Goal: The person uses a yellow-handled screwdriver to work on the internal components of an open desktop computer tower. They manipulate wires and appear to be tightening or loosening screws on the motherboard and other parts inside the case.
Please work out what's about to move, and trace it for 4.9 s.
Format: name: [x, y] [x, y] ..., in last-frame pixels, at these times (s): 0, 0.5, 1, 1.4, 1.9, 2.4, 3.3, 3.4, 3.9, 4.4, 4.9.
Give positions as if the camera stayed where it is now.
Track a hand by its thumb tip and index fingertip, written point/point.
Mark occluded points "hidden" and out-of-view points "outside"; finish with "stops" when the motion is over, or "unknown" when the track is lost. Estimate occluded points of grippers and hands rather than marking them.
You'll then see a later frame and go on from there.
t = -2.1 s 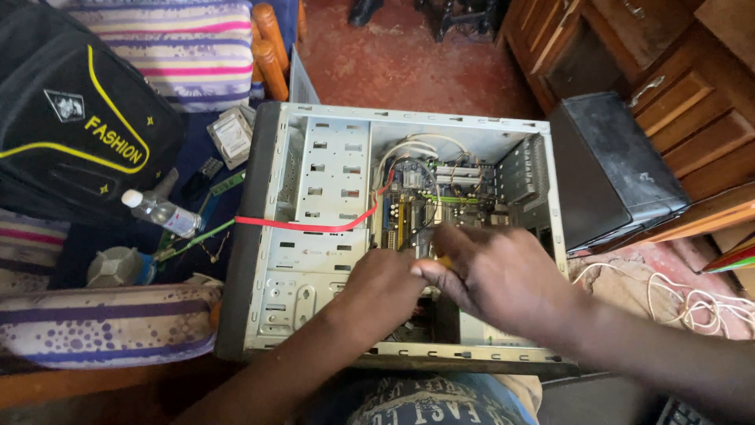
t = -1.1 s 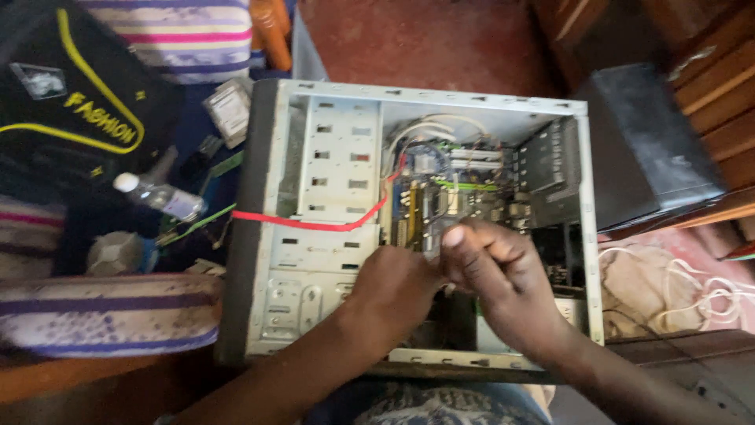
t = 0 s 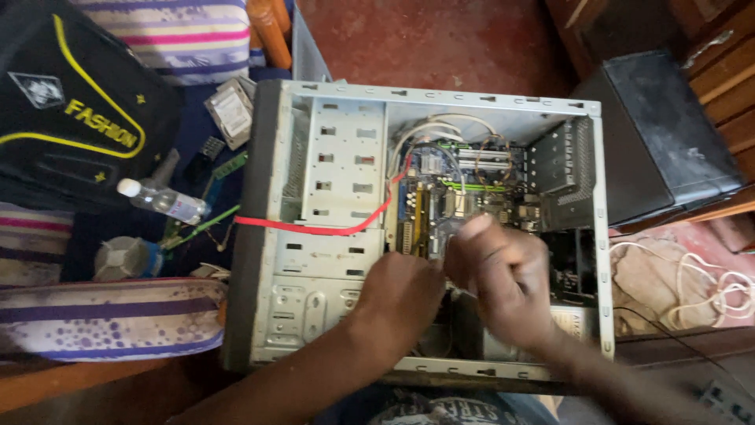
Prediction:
yellow-handled screwdriver: hidden hidden [467, 258] [478, 257] [487, 267] [492, 276] [493, 280] [501, 281] [495, 270] [528, 259] [612, 248]
left hand: [426, 285]/[427, 296] [451, 266]/[431, 290] [438, 270]/[436, 277] [424, 274]/[431, 274] [481, 259]/[453, 274] [446, 261]/[442, 266] [462, 264]/[443, 267] [444, 265]/[435, 269] [438, 267]/[434, 269] [430, 263]/[432, 263] [448, 260]/[429, 262]
right hand: [477, 251]/[477, 296] [458, 245]/[474, 297] [486, 263]/[470, 249] [480, 266]/[465, 259] [475, 276]/[466, 264] [484, 282]/[476, 268] [497, 283]/[480, 270] [494, 277]/[479, 265] [488, 270]/[480, 257] [541, 265]/[527, 256] [633, 244]/[623, 239]

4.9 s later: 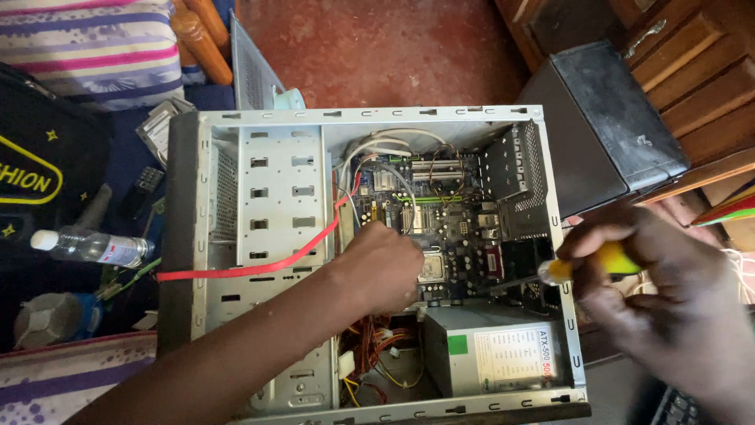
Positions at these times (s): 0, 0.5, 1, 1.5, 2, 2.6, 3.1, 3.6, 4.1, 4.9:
yellow-handled screwdriver: [564, 270] [547, 278] [549, 326] [519, 308] [559, 310] [534, 299] [534, 288] [541, 287] [537, 288] [562, 289]
left hand: [407, 284]/[387, 289] [465, 229]/[447, 235] [482, 215]/[466, 234] [520, 322]/[510, 314] [519, 319]/[523, 295] [536, 318]/[545, 295] [537, 323]/[526, 258] [526, 300]/[520, 276] [536, 319]/[523, 270] [487, 289]/[484, 255]
right hand: [585, 265]/[574, 260] [556, 274]/[549, 267] [541, 333]/[573, 324] [524, 329]/[523, 314] [562, 277]/[568, 329] [541, 311]/[526, 282] [546, 299]/[530, 272] [535, 297]/[527, 282] [556, 301]/[523, 274] [564, 286]/[559, 270]

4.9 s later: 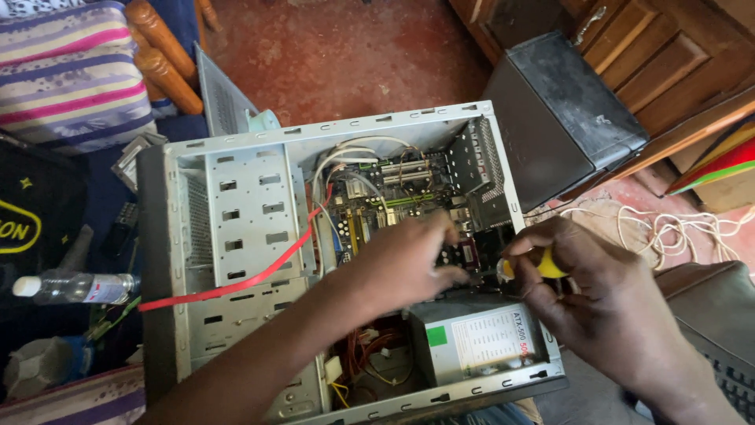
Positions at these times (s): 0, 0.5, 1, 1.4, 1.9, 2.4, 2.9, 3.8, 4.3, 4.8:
yellow-handled screwdriver: [517, 268] [548, 244] [554, 208] [235, 182] [200, 196] [337, 176] [535, 182] [514, 187] [450, 163] [420, 162]
red SATA cable: [260, 277] [260, 277] [260, 277] [260, 277] [260, 277] [260, 277] [225, 316] [302, 338] [290, 339] [206, 358]
left hand: [457, 278]/[452, 246] [449, 282]/[433, 275] [381, 248]/[367, 273] [49, 278]/[60, 270] [180, 283]/[183, 294] [60, 242]/[71, 238] [359, 256]/[359, 229] [359, 193]/[334, 190] [389, 197]/[370, 230] [317, 215]/[321, 183]
right hand: [518, 265]/[512, 250] [583, 222]/[594, 208] [634, 178]/[611, 191] [240, 99]/[263, 83] [196, 125]/[216, 120] [357, 87]/[375, 84] [573, 45]/[557, 53] [547, 86]/[532, 99] [475, 97]/[483, 109] [417, 126]/[427, 134]

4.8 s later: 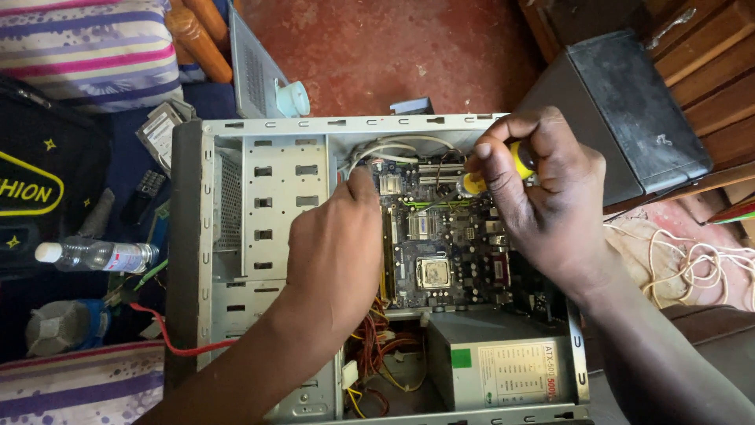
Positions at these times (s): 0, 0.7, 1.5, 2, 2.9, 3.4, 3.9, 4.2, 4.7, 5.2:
yellow-handled screwdriver: [480, 182] [467, 189] [444, 244] [440, 279] [469, 238] [468, 237] [462, 205] [446, 173] [454, 131] [442, 135]
red SATA cable: [224, 345] [228, 359] [260, 357] [274, 352] [243, 303] [198, 259] [219, 288] [269, 325] [259, 302] [233, 286]
left hand: [351, 214]/[359, 181] [362, 281]/[377, 248] [363, 385]/[351, 371] [358, 406]/[348, 403] [373, 312]/[362, 264] [363, 246]/[396, 226] [379, 305]/[323, 303] [412, 343]/[384, 265] [422, 296]/[370, 224] [407, 243]/[380, 184]
right hand: [484, 143]/[492, 151] [477, 137]/[484, 145] [451, 215]/[455, 216] [436, 264]/[437, 259] [491, 209]/[494, 214] [485, 200]/[484, 213] [492, 164]/[494, 177] [473, 136]/[477, 147] [468, 102]/[478, 110] [452, 121]/[461, 123]

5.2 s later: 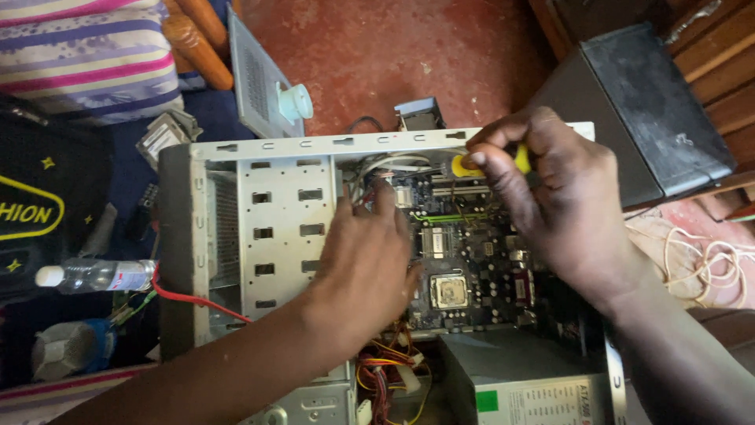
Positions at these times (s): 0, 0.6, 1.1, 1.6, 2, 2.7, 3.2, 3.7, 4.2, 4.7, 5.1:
yellow-handled screwdriver: [470, 165] [607, 211] [625, 229] [629, 220] [630, 237] [583, 267] [582, 266] [585, 266] [581, 268] [557, 289] [562, 285]
red SATA cable: [242, 316] [315, 324] [319, 323] [320, 327] [322, 334] [327, 335] [326, 343] [325, 342] [286, 354] [290, 331] [286, 338]
bundle of grey and white cables: [372, 169] [387, 165] [399, 157] [398, 157] [396, 159] [397, 159] [399, 158] [394, 161] [380, 172] [369, 166] [367, 169]
left hand: [426, 271]/[395, 207] [371, 224]/[373, 237] [375, 194]/[380, 212] [380, 196]/[384, 217] [370, 204]/[389, 224] [371, 206]/[385, 221] [376, 206]/[387, 223] [382, 213]/[386, 229] [430, 294]/[385, 240] [406, 278]/[365, 218] [400, 283]/[365, 223]
right hand: [481, 150]/[491, 152] [634, 162]/[648, 178] [608, 196]/[634, 198] [581, 217]/[610, 217] [605, 221]/[638, 230] [576, 238]/[596, 245] [580, 236]/[593, 248] [585, 231]/[591, 248] [578, 237]/[578, 247] [552, 257]/[561, 271] [557, 250]/[568, 265]

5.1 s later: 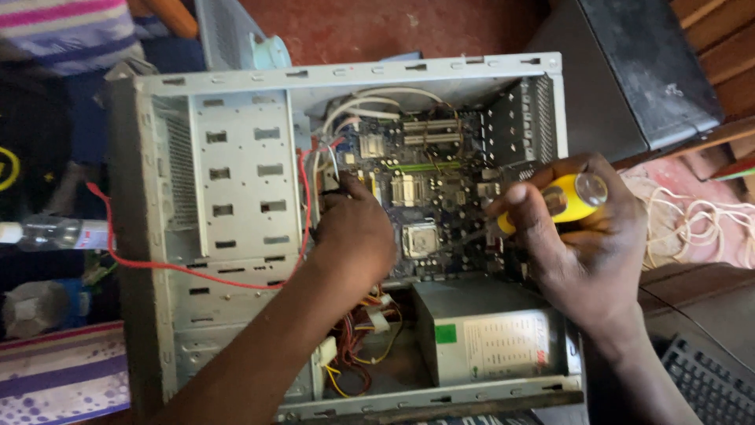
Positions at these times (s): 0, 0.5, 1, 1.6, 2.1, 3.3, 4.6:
yellow-handled screwdriver: [516, 220] [568, 176] [595, 155] [573, 108] [574, 111] [577, 131] [532, 123]
left hand: [374, 234]/[338, 174] [376, 235]/[342, 172] [374, 239]/[344, 176] [372, 234]/[345, 175] [372, 236]/[346, 175] [368, 232]/[347, 177] [527, 159]/[536, 114]
right hand: [511, 182]/[524, 200] [593, 130]/[605, 150] [597, 107]/[619, 127] [554, 73]/[588, 100] [554, 78]/[583, 99] [536, 141]/[575, 131] [548, 125]/[521, 108]

